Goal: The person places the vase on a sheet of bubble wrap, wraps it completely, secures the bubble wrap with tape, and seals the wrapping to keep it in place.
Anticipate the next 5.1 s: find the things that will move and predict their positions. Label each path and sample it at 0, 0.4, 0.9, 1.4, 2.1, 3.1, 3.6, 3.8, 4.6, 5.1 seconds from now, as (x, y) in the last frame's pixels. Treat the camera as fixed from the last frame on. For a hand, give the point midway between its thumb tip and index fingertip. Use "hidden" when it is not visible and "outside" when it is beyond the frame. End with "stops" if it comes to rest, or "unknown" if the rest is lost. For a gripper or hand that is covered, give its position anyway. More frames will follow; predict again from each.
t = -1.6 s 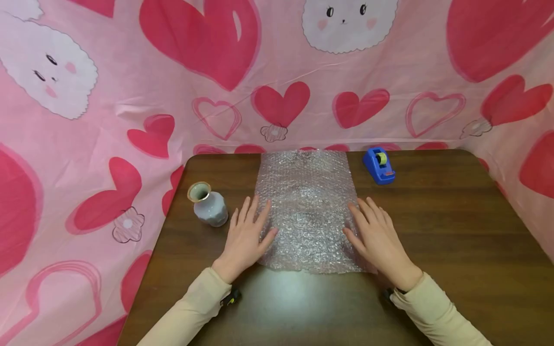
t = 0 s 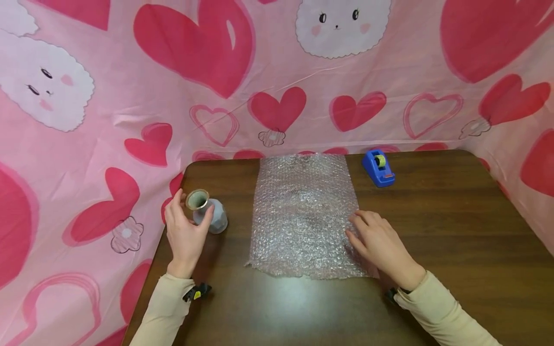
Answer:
pale blue ceramic vase: (209, 213) (209, 213) (209, 213) (210, 213) (236, 214) (294, 230) (304, 235) (304, 236) (305, 245) (303, 254)
left hand: (194, 200) (198, 203) (200, 206) (203, 205) (231, 206) (291, 221) (297, 223) (297, 226) (294, 241) (289, 254)
right hand: (351, 229) (351, 232) (350, 236) (350, 237) (340, 232) (317, 241) (316, 241) (316, 243) (316, 251) (312, 258)

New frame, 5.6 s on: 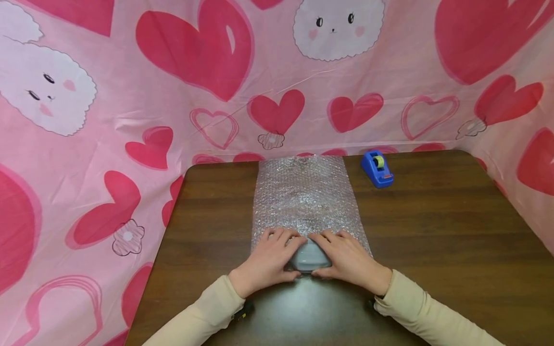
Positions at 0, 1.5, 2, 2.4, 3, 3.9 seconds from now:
pale blue ceramic vase: (306, 256) (304, 253) (307, 252) (309, 248) (307, 244) (301, 239)
left hand: (304, 259) (301, 251) (306, 256) (307, 249) (307, 246) (306, 238)
right hand: (310, 258) (308, 252) (310, 251) (310, 249) (309, 246) (309, 233)

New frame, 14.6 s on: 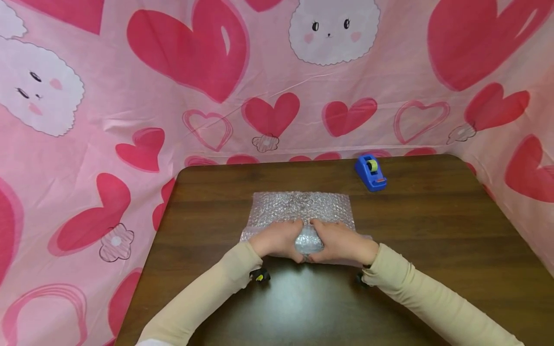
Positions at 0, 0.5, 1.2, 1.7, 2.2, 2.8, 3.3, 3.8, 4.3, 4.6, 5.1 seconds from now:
left hand: (303, 246) (302, 246) (303, 243) (304, 252) (306, 243) (304, 241) (305, 238) (306, 236) stops
right hand: (310, 243) (309, 244) (312, 245) (313, 251) (308, 241) (306, 245) (310, 243) (310, 240) (308, 239) (307, 235) (307, 232)

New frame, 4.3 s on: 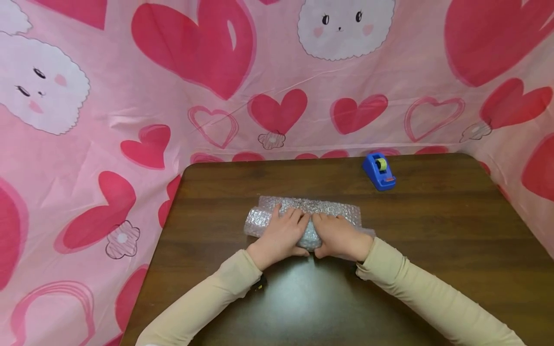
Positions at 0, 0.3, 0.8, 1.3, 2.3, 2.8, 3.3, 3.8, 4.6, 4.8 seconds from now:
pale blue ceramic vase: (309, 234) (310, 233) (310, 231) (309, 229) (310, 223) (310, 220) (310, 217) (313, 213) stops
bubble wrap sheet: (310, 227) (310, 226) (310, 225) (310, 225) (310, 221) (311, 219) (311, 216) stops
left hand: (310, 237) (312, 236) (311, 233) (310, 230) (308, 227) (309, 224) (308, 221) (310, 217) (311, 209) (312, 215)
right hand: (315, 240) (313, 235) (313, 232) (314, 236) (315, 224) (316, 227) (316, 225) (318, 220) stops

